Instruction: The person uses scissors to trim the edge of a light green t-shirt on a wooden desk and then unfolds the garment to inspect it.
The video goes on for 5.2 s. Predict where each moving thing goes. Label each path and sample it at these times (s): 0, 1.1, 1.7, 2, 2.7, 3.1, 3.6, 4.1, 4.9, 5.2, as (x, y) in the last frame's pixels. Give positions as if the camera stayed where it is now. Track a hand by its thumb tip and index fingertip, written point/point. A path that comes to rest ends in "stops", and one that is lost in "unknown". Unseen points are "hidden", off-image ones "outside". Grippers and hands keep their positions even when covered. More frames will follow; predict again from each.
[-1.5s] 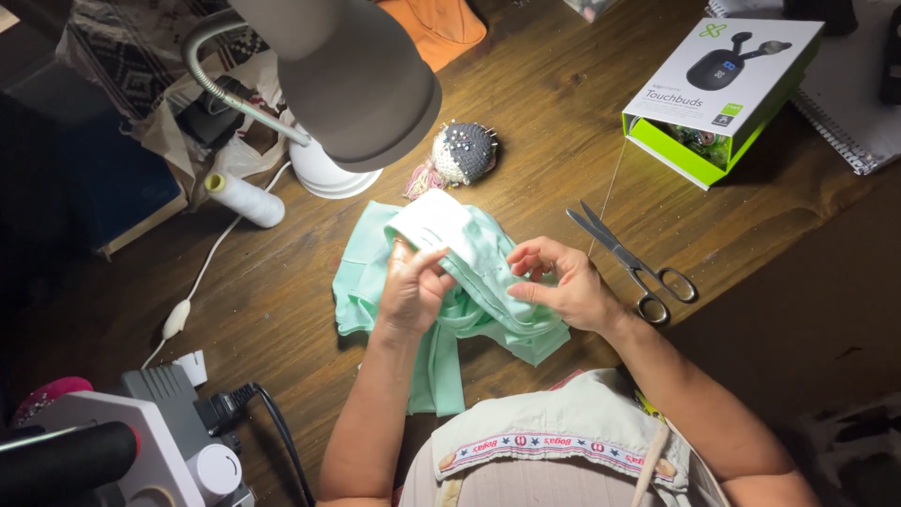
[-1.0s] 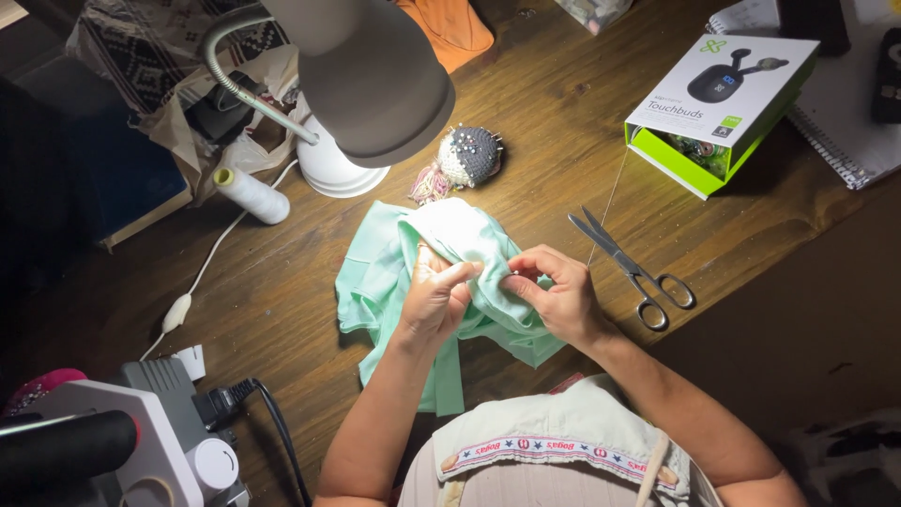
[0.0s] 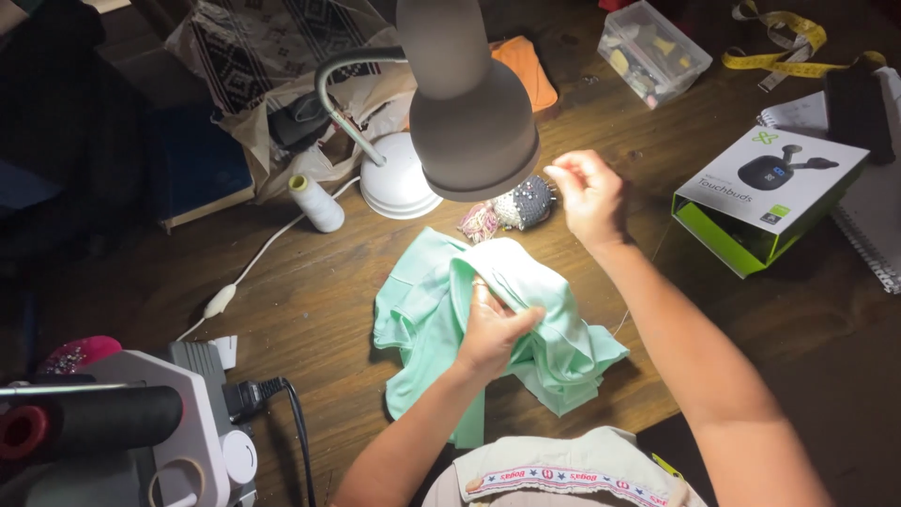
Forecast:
light green t-shirt: (486, 313) (484, 320) (482, 321) (479, 319) (492, 315) (501, 317) (521, 326) (488, 311) (492, 317) (478, 311)
metal scissors: (672, 328) (672, 328) (672, 328) (672, 328) (672, 328) (672, 328) (672, 328) (671, 343) (683, 390) (601, 302)
left hand: (545, 312)/(508, 268) (570, 338)/(536, 295) (571, 341)/(532, 290) (573, 339)/(538, 289) (525, 282)/(541, 294) (556, 308)/(524, 329) (469, 311)/(468, 342) (555, 307)/(543, 291) (493, 278)/(509, 295) (501, 276)/(513, 285)
right hand: (552, 166)/(558, 165) (495, 191)/(493, 192) (512, 183)/(513, 186) (503, 194)/(508, 196) (633, 363)/(640, 366) (655, 349)/(656, 343) (793, 355)/(823, 329) (664, 373)/(680, 359) (665, 445)/(654, 403) (556, 356)/(572, 325)

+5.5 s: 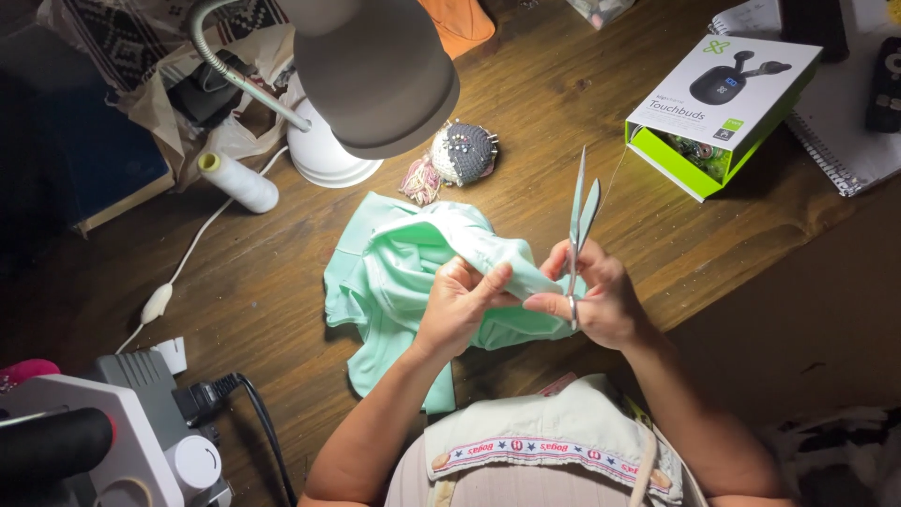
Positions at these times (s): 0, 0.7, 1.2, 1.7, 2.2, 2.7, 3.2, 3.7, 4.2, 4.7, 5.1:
metal scissors: (574, 251) (605, 328) (604, 337) (596, 333) (587, 330) (572, 321) (586, 329) (571, 319) (577, 316) (581, 319) (593, 320)
left hand: (512, 263)/(509, 261) (513, 279)/(500, 259) (515, 280)/(496, 265) (511, 274)/(487, 270) (524, 291)/(503, 271) (538, 298)/(520, 255) (522, 278)/(523, 266) (534, 292)/(537, 283) (537, 296)/(540, 283) (528, 296)/(527, 297) (525, 295)/(528, 279)
right hand: (531, 306)/(548, 274) (618, 391)/(635, 341) (613, 392)/(635, 348) (599, 389)/(626, 343) (589, 384)/(614, 338) (581, 360)/(607, 331) (597, 363)/(624, 339) (579, 364)/(608, 322) (591, 361)/(618, 332) (598, 390)/(615, 326) (609, 376)/(637, 338)

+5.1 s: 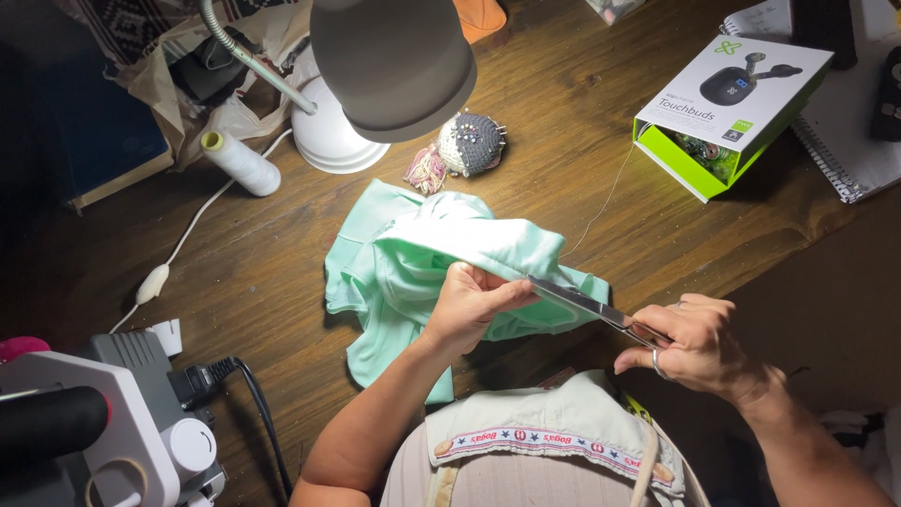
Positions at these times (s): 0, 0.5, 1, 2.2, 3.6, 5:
metal scissors: (602, 311) (587, 306) (592, 308) (589, 306) stops
left hand: (531, 286)/(533, 271) (546, 299)/(547, 286) (544, 294)/(549, 283) (549, 301)/(547, 279) (549, 298)/(541, 271) (548, 307)/(547, 289)
right hand: (610, 370)/(639, 333) (591, 373)/(619, 317) (596, 372)/(625, 320) (593, 360)/(620, 326) (583, 364)/(607, 314) (596, 383)/(612, 317)

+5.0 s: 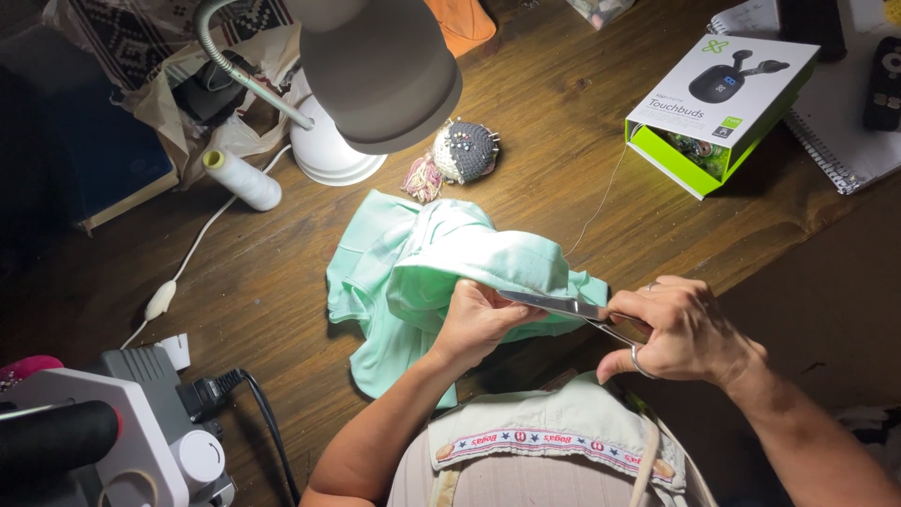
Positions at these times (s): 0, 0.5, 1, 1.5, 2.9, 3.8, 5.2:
left hand: (544, 310)/(542, 292) (538, 307)/(541, 300) (533, 300)/(533, 299) (535, 300)/(530, 299) (525, 298)/(528, 291) (536, 314)/(543, 303) (528, 301)/(529, 292)
right hand: (595, 383)/(608, 317) (597, 365)/(615, 317) (593, 385)/(610, 318) (605, 400)/(612, 326) (613, 372)/(625, 326) (601, 368)/(618, 317) (599, 394)/(618, 323)

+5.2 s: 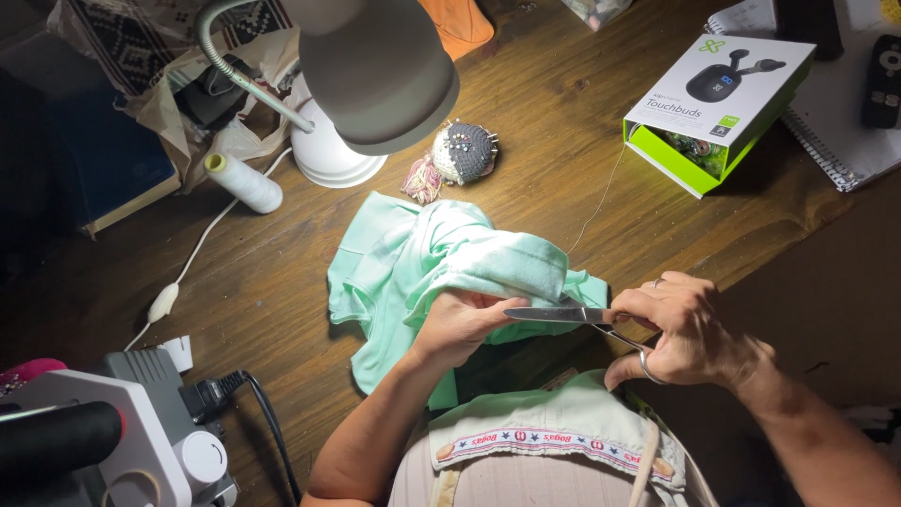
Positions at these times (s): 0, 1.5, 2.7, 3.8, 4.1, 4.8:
left hand: (526, 299)/(527, 291) (528, 312)/(533, 313) (536, 317)/(536, 316) (532, 320)/(540, 315) (527, 314)/(534, 312) (527, 301)/(528, 310)
right hand: (598, 391)/(616, 320) (601, 386)/(613, 317) (607, 383)/(618, 327) (600, 389)/(606, 318) (607, 370)/(619, 322) (597, 377)/(608, 314)

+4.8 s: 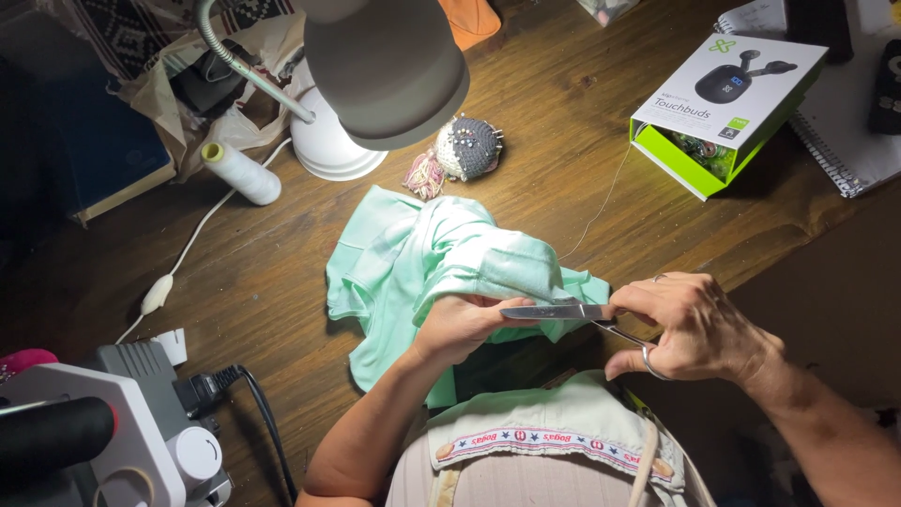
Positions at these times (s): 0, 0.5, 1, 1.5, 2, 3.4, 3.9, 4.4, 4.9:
left hand: (531, 301)/(531, 310) (522, 299)/(533, 300) (528, 313)/(537, 307) (519, 295)/(526, 288) (537, 316)/(536, 301) (533, 310)/(533, 300) (538, 312)/(535, 302) (538, 306)/(539, 308) (540, 312)/(543, 317)
right hand: (601, 379)/(613, 316) (614, 360)/(626, 321) (601, 374)/(610, 318) (620, 356)/(637, 321) (603, 384)/(609, 315) (603, 381)/(611, 316) (609, 383)/(620, 318) (627, 389)/(636, 319) (622, 386)/(632, 319)

